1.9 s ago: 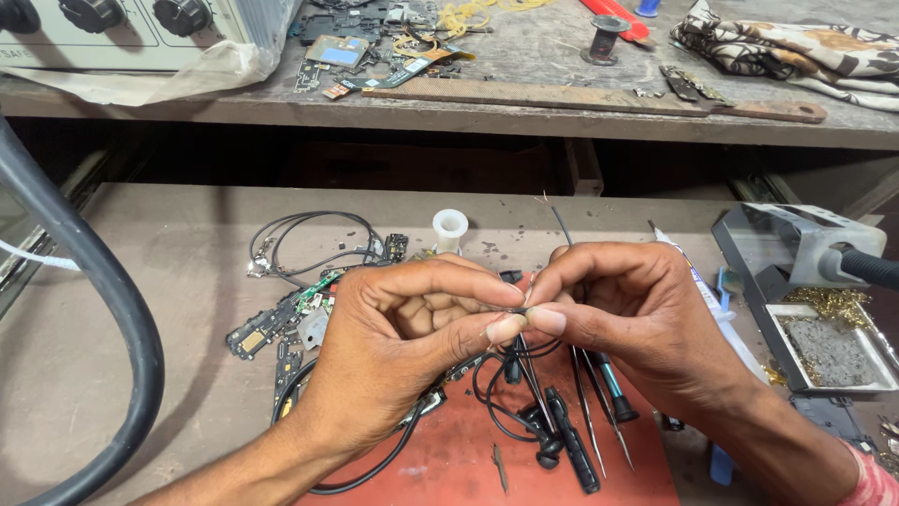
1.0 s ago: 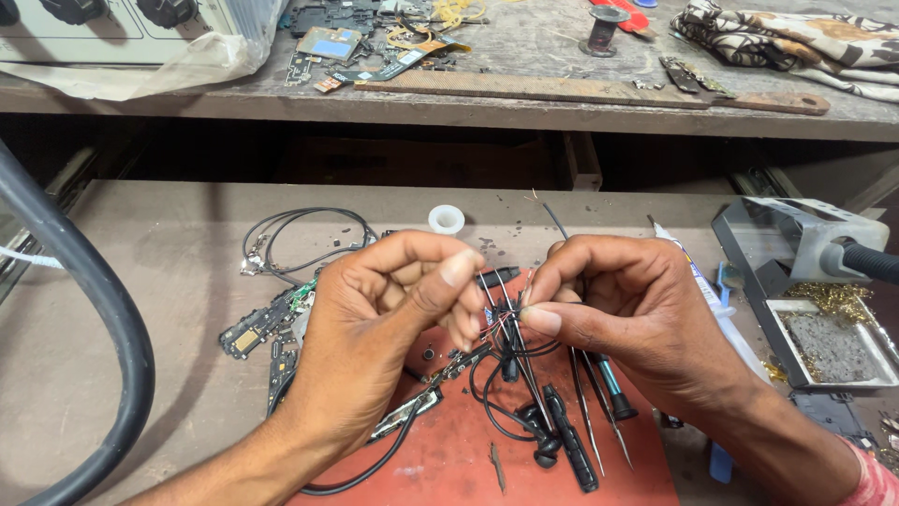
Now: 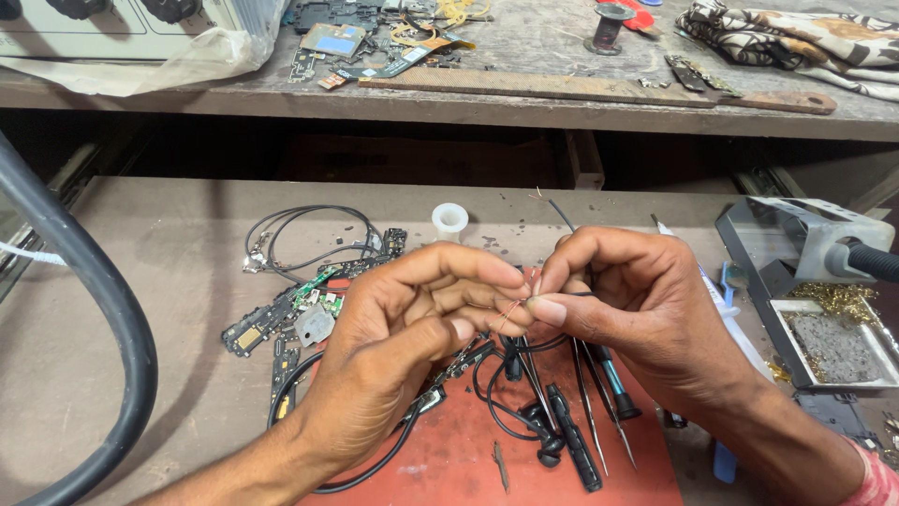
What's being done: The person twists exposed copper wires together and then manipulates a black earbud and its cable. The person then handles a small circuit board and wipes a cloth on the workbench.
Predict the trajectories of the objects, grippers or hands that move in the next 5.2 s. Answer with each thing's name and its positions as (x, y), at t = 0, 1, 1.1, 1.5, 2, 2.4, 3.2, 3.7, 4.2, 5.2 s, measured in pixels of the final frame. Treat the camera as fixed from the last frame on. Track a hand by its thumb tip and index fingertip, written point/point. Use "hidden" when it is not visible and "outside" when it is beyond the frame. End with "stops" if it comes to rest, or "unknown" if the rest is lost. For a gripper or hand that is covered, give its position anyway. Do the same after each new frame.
black earbuds with stripped cable: (551, 297) (546, 287) (546, 287) (545, 287) (544, 288) (543, 280) (543, 279) (544, 278) (539, 282) (538, 298)
left hand: (461, 333)/(510, 283) (487, 319)/(494, 299) (471, 306)/(489, 300) (469, 298)/(494, 293) (486, 306)/(494, 308) (483, 301)/(491, 307) (491, 314)/(500, 313) (479, 302)/(495, 307) (466, 283)/(501, 289) (482, 307)/(506, 294)
right hand: (548, 306)/(544, 299) (555, 295)/(552, 294) (556, 295)/(553, 295) (554, 296)/(552, 295) (555, 297)/(551, 298) (565, 280)/(553, 290) (569, 279)/(553, 297) (570, 274)/(554, 295) (565, 285)/(546, 296) (554, 309)/(542, 304)

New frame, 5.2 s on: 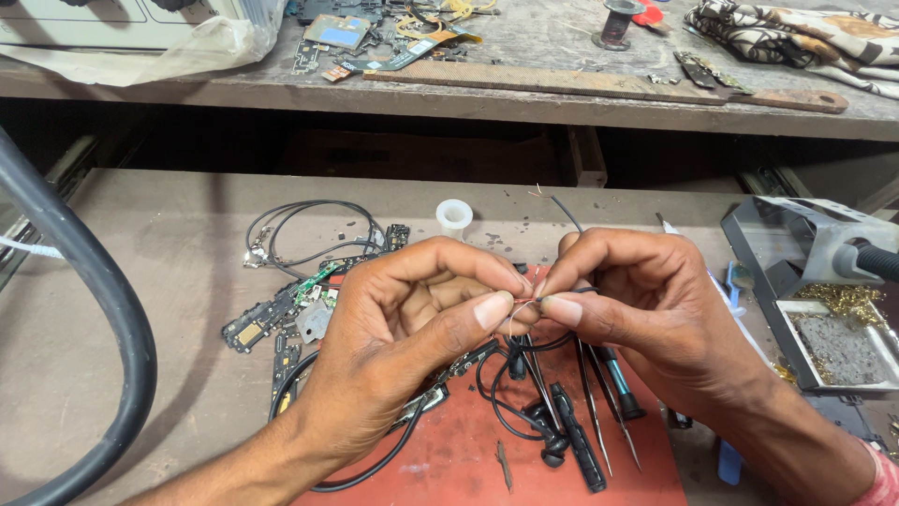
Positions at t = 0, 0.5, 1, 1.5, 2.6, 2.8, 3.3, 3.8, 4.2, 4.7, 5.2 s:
black earbuds with stripped cable: (548, 297) (547, 306) (547, 301) (547, 296) (542, 310) (540, 313) (535, 303) (540, 295) (548, 291) (547, 283) (539, 294)
left hand: (491, 306)/(516, 292) (473, 288)/(514, 275) (445, 258)/(512, 283) (508, 331)/(514, 288) (519, 345)/(527, 300) (517, 338)/(524, 304) (502, 320)/(509, 295) (490, 297)/(496, 282) (306, 191)/(463, 223) (299, 187)/(456, 206) (518, 327)/(526, 280)
right hand: (563, 308)/(550, 303) (561, 316)/(546, 308) (564, 312)/(554, 310) (564, 310)/(555, 304) (557, 320)/(548, 331) (552, 324)/(541, 335) (559, 303)/(542, 331) (569, 288)/(554, 331) (573, 284)/(563, 323) (575, 275)/(564, 320) (564, 291)/(553, 319)

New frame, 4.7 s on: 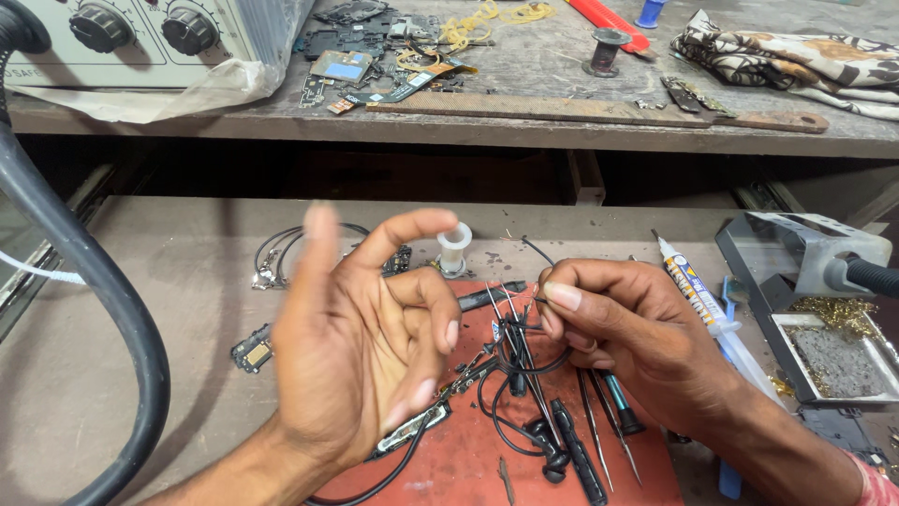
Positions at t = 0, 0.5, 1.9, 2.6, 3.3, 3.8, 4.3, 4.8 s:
black earbuds with stripped cable: (542, 299) (535, 310) (533, 317) (538, 313) (537, 299) (539, 300) (526, 315) (539, 306)
left hand: (308, 215)/(454, 229) (514, 342)/(521, 297) (512, 335)/(522, 309) (521, 344)/(525, 321) (378, 224)/(489, 260) (458, 305)/(488, 332) (499, 333)/(508, 385) (522, 357)/(523, 329)
right hand: (568, 291)/(560, 334) (558, 307)/(549, 334) (551, 321)/(534, 324) (557, 306)/(542, 327) (559, 297)/(539, 311) (556, 295)/(545, 335) (551, 318)/(538, 334) (559, 310)/(542, 330)

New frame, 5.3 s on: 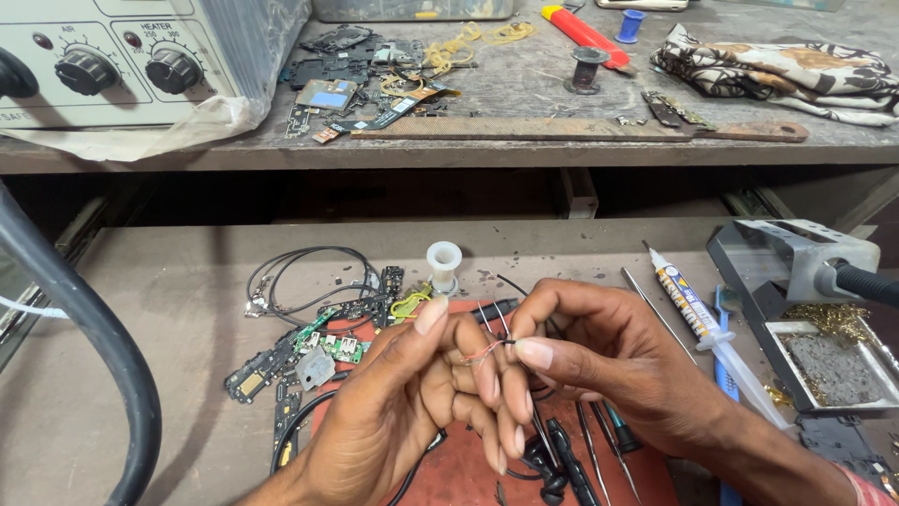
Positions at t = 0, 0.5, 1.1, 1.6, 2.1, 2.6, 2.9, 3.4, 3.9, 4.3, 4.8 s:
black earbuds with stripped cable: (514, 342) (516, 344) (513, 360) (509, 370) (508, 374) (507, 376) (507, 377) (508, 379) (506, 387) (506, 392) (504, 397)
left hand: (426, 300)/(486, 383) (432, 350)/(488, 383) (418, 338)/(460, 409) (431, 356)/(463, 415) (424, 361)/(465, 416) (419, 360)/(463, 415) (426, 387)/(470, 419) (423, 352)/(467, 418) (425, 352)/(468, 421) (438, 361)/(470, 423) (432, 353)/(462, 427)
right hand: (533, 348)/(520, 360) (536, 356)/(524, 362) (537, 369)/(522, 371) (529, 377)/(515, 375) (529, 381)/(514, 380) (530, 386)/(516, 381) (532, 387)/(518, 382) (532, 391)/(517, 383) (528, 399)/(520, 394) (528, 400)/(520, 399) (526, 406)/(511, 402)

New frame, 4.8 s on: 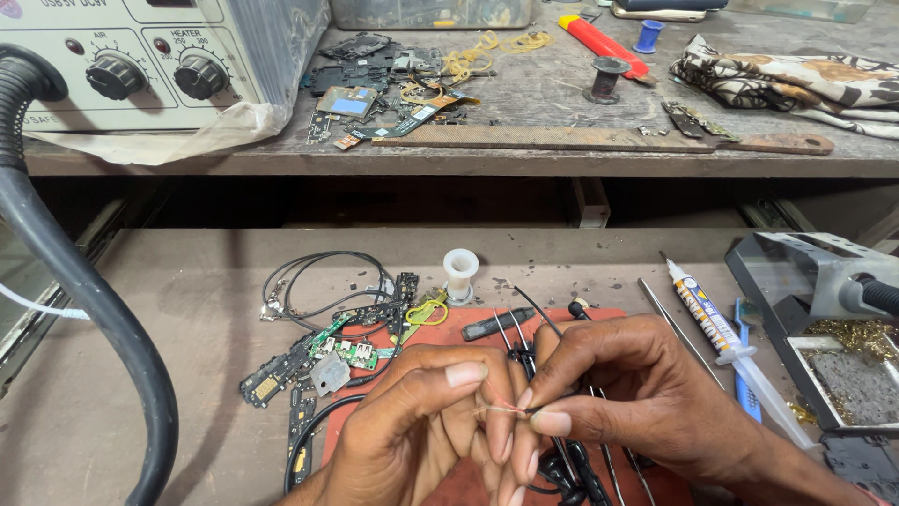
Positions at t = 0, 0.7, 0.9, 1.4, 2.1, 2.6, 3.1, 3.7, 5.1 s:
black earbuds with stripped cable: (530, 412) (529, 409) (529, 409) (530, 408) (529, 406) (532, 369) (527, 357) (542, 347) (580, 291)
left hand: (457, 366)/(488, 442) (451, 357)/(493, 441) (449, 356)/(491, 441) (451, 360)/(493, 442) (447, 354)/(489, 442) (470, 356)/(499, 412) (475, 329)/(498, 390) (499, 373)/(497, 319) (515, 370)/(505, 305)
right hand: (550, 421)/(534, 416) (548, 421)/(538, 418) (549, 420)/(539, 420) (550, 419)/(536, 419) (551, 418)/(540, 415) (554, 380)/(540, 375) (549, 365)/(533, 356) (553, 357)/(543, 344) (574, 283)/(563, 271)

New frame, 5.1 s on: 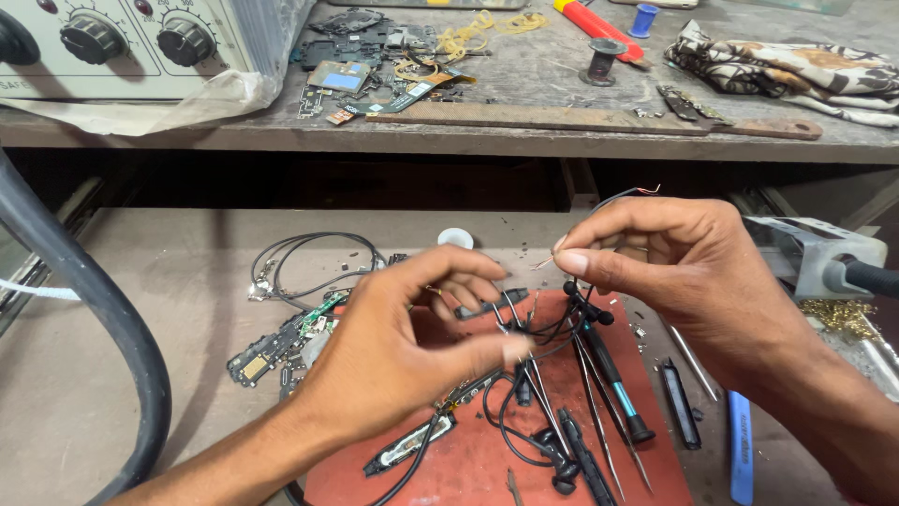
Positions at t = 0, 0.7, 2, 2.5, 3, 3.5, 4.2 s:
black earbuds with stripped cable: (579, 274) (629, 255) (518, 285) (472, 299) (471, 260) (484, 244) (452, 193)
left hand: (515, 352)/(505, 287) (460, 329)/(485, 305) (444, 299)/(452, 268) (470, 326)/(480, 305) (376, 235)/(395, 233) (345, 208)/(364, 199) (295, 185)/(324, 180)
right hand: (574, 266)/(562, 254) (656, 233)/(635, 204) (530, 262)/(511, 239) (453, 319)/(439, 287) (534, 295)/(522, 297) (567, 308)/(558, 296) (599, 218)/(578, 225)

